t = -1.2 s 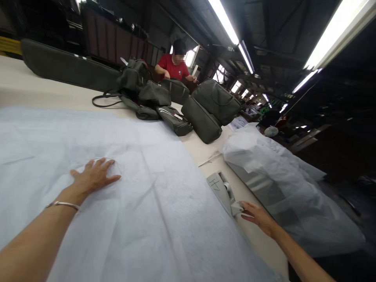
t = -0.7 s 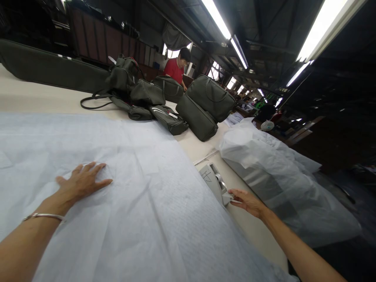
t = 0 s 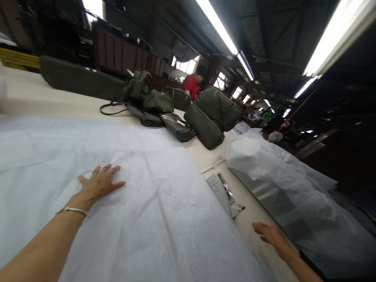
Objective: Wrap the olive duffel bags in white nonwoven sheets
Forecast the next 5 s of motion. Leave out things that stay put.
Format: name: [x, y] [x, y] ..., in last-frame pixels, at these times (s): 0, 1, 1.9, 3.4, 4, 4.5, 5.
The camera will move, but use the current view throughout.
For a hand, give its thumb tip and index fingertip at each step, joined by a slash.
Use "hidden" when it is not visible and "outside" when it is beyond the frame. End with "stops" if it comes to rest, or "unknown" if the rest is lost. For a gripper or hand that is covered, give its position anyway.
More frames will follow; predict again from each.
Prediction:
white nonwoven sheet: [120, 202] [120, 202] [120, 202] outside outside outside outside

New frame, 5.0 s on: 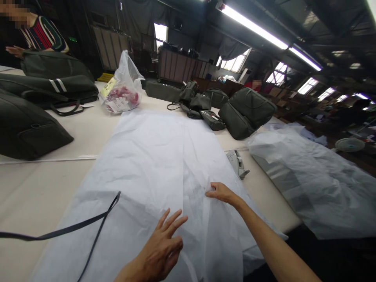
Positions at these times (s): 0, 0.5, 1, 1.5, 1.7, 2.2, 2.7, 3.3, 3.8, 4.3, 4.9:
white nonwoven sheet: [162, 192] [165, 184] [165, 186] [166, 174] [167, 169] stops
left hand: [174, 247]/[180, 252] [138, 228]/[143, 234] [164, 235]/[165, 237] unknown
right hand: [207, 194]/[206, 192] [178, 205]/[180, 190] [179, 204]/[178, 188] [185, 204]/[178, 195] [186, 204]/[180, 197] [188, 204]/[182, 197] [191, 202]/[186, 194] [245, 164]/[245, 167] [248, 165]/[248, 169] [232, 164]/[233, 169] [180, 148]/[183, 149]

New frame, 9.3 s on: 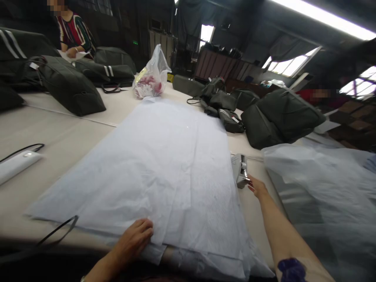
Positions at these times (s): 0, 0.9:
left hand: [148, 234]/[151, 240] [151, 249]/[158, 228]
right hand: [246, 174]/[247, 178] [235, 195]/[236, 198]

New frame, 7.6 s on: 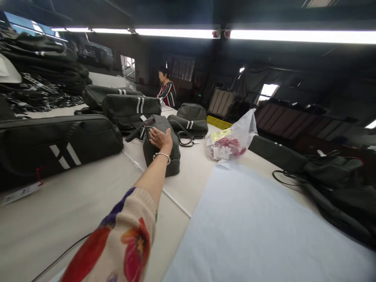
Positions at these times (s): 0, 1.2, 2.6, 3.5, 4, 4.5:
olive duffel bag with white stripes and hang tag: [162, 146] hidden outside outside outside outside

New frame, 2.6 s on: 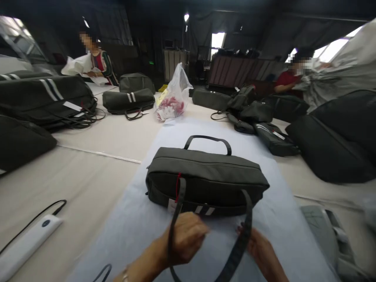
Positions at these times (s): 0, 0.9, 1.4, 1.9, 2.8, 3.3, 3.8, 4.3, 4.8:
olive duffel bag with white stripes and hang tag: [206, 182] [208, 183] [208, 183] [201, 181] [196, 175] [197, 184] [196, 182] [198, 203] [190, 183]
left hand: [199, 233]/[207, 233] [142, 186]/[144, 176] [144, 185]/[151, 175] unknown
right hand: [245, 222]/[241, 221] [250, 213]/[245, 206] unknown

